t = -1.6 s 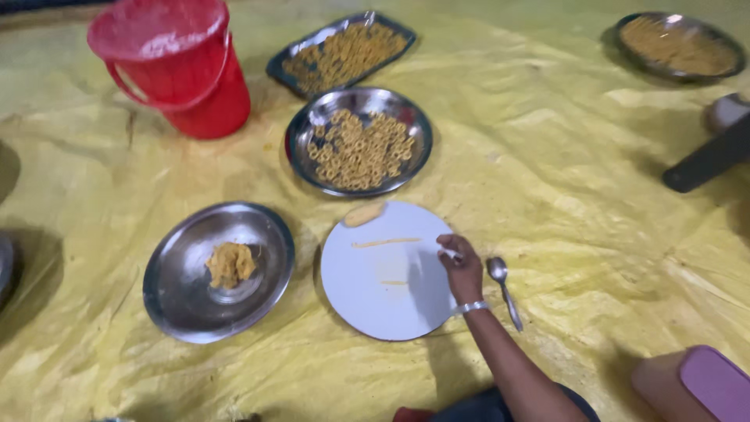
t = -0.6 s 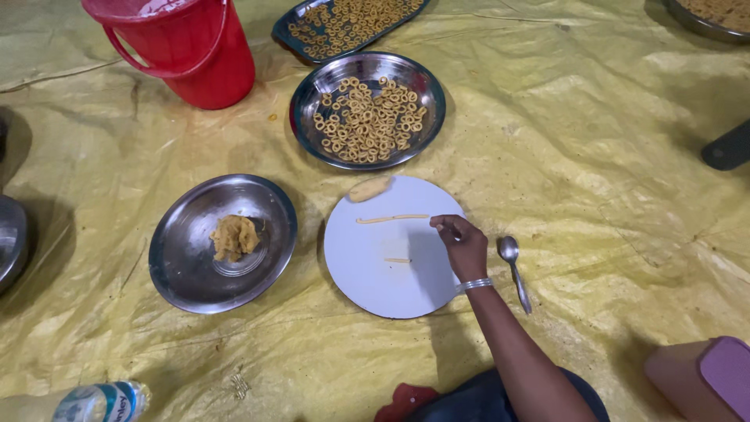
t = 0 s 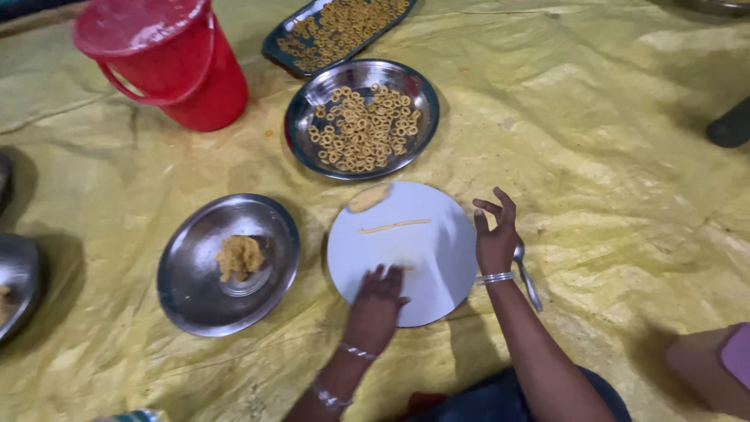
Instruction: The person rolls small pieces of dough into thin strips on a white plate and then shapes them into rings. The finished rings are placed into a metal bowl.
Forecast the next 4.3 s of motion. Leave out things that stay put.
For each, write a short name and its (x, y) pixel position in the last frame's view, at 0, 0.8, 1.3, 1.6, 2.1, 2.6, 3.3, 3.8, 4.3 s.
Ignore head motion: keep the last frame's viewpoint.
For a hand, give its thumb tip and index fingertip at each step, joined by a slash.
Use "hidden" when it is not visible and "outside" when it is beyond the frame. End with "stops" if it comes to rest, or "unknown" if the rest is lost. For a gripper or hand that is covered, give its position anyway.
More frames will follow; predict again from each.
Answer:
short dough strip: (402, 268) hidden hidden hidden (402, 245) (401, 251) hidden hidden (404, 250)
left hand: (403, 304)/(395, 275) (433, 307)/(404, 263) (435, 286)/(403, 251) (435, 287)/(411, 254) (428, 289)/(405, 257) (429, 295)/(407, 263) (431, 269)/(413, 238) (435, 264)/(411, 234) (431, 279)/(405, 246)
right hand: (478, 215)/(498, 190) (467, 206)/(484, 182) (458, 211)/(472, 187) (458, 209)/(471, 187) (460, 209)/(473, 186) (457, 210)/(469, 187) (449, 212)/(463, 190) stops

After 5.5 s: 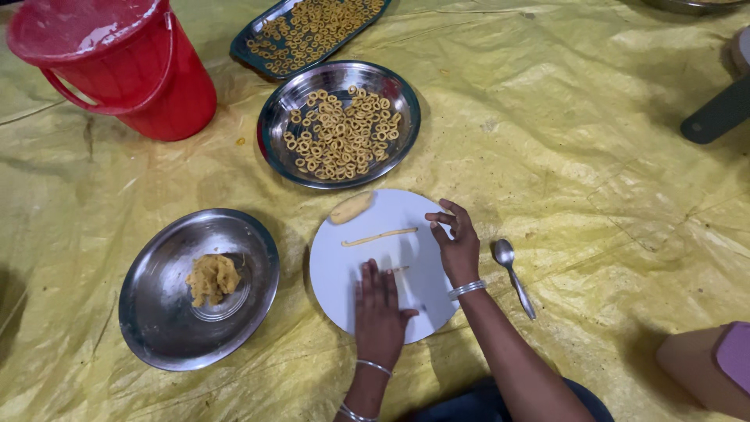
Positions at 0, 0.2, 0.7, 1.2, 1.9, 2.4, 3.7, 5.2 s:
left hand: (420, 307)/(385, 268) (437, 304)/(400, 265) (429, 298)/(400, 260) (424, 293)/(397, 259) (412, 298)/(391, 272) (413, 308)/(386, 274) (439, 314)/(417, 271) (389, 318)/(395, 305)
right hand: (432, 225)/(442, 204) (432, 225)/(443, 204) (430, 225)/(439, 204) (431, 227)/(439, 207) (432, 227)/(440, 206) (433, 227)/(441, 206) (434, 226)/(439, 207) (388, 291)/(384, 285)

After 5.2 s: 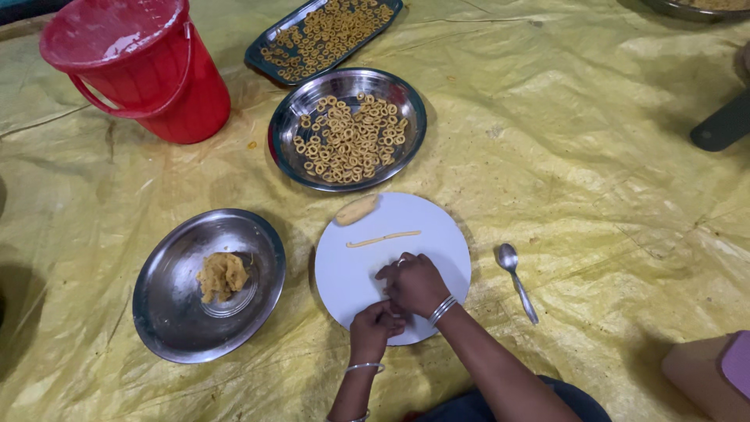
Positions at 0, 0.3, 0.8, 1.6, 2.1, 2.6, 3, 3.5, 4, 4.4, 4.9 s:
long dough strip: (383, 238) (383, 238) (383, 238) (383, 238) (383, 238) (383, 238) (383, 238) (391, 234) (386, 266) stops
left hand: (391, 318)/(398, 306) (388, 318)/(399, 310) (388, 307)/(399, 302) (372, 267)/(382, 271) (384, 270)/(390, 276) (377, 264)/(383, 264) (356, 164)/(353, 155) (387, 243)/(384, 231) (375, 278)/(381, 265) (352, 266)/(359, 252) (353, 277)/(357, 272)
right hand: (390, 291)/(386, 285) (388, 288)/(390, 287) (383, 280)/(384, 276) (393, 264)/(390, 258) (395, 267)/(386, 251) (420, 236)/(419, 224) (423, 234)/(422, 222) (434, 230)/(432, 219) (437, 228)/(433, 218) (410, 267)/(401, 250) (415, 267)/(413, 262)

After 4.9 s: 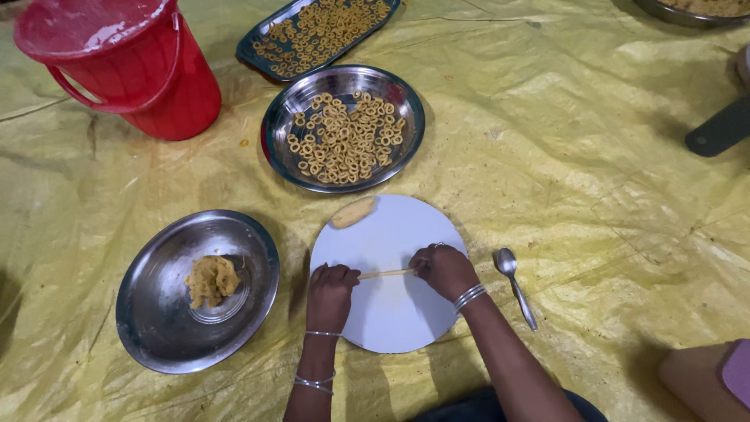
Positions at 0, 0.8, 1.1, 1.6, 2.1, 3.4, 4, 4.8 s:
long dough strip: (384, 273) (382, 287) (377, 265) (387, 281) (389, 284) (394, 293) (391, 275) (380, 273)
left hand: (354, 282)/(357, 276) (455, 281)/(425, 235) (441, 234)/(411, 194) (460, 267)/(432, 223) (458, 274)/(430, 231) (462, 285)/(438, 244) (438, 275)/(412, 235) (441, 258)/(405, 225)
right hand: (417, 272)/(415, 267) (452, 223)/(471, 203) (450, 224)/(474, 204) (455, 221)/(479, 203) (460, 215)/(480, 202) (484, 206)/(483, 200) stops

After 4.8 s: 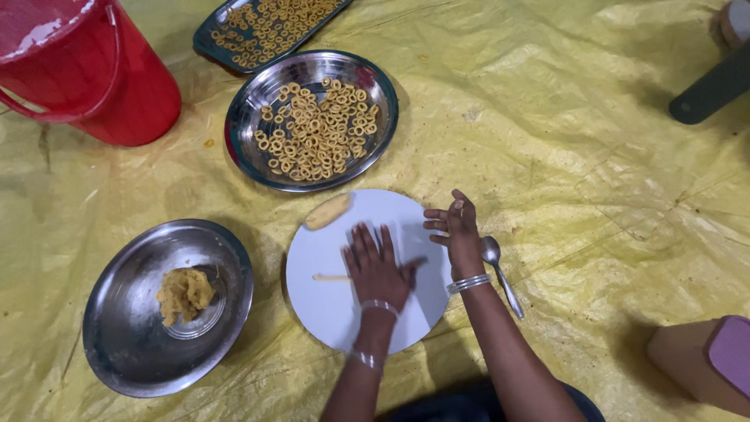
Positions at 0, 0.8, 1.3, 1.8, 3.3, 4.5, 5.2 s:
long dough strip: (355, 278) (367, 264) (366, 267) (371, 267) (368, 264) (369, 277) (371, 263)
left hand: (419, 256)/(379, 224) (429, 277)/(400, 243) (423, 277)/(394, 242) (394, 295)/(364, 262) (431, 275)/(404, 243) (385, 298)/(353, 269) (381, 277)/(353, 246)
right hand: (457, 199)/(455, 192) (457, 198)/(453, 192) (455, 200)/(451, 193) (453, 201)/(447, 194) (446, 203)/(440, 197) (439, 206)/(430, 201) (433, 210)/(424, 205)

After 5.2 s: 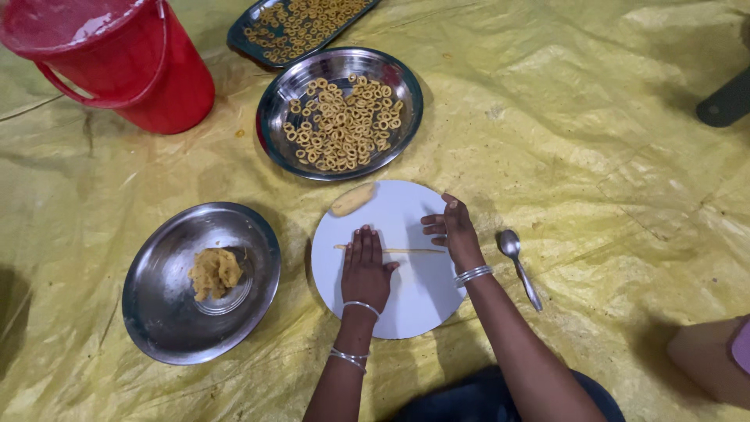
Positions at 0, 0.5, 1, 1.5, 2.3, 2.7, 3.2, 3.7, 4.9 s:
long dough strip: (389, 250) (395, 268) (395, 270) (396, 265) (393, 272) (388, 262) (386, 260) (388, 258) (390, 247)
left hand: (398, 264)/(372, 233) (414, 290)/(385, 256) (415, 297)/(385, 262) (411, 299)/(381, 260) (386, 309)/(357, 270) (373, 286)/(352, 253) (362, 273)/(339, 244) (367, 271)/(343, 242) (379, 270)/(358, 240)
right hand: (451, 200)/(443, 197) (453, 199)/(444, 196) (452, 199)/(442, 195) (452, 199)/(440, 196) (448, 201)/(437, 199) (447, 202)/(436, 201) (442, 204)/(430, 204) stops

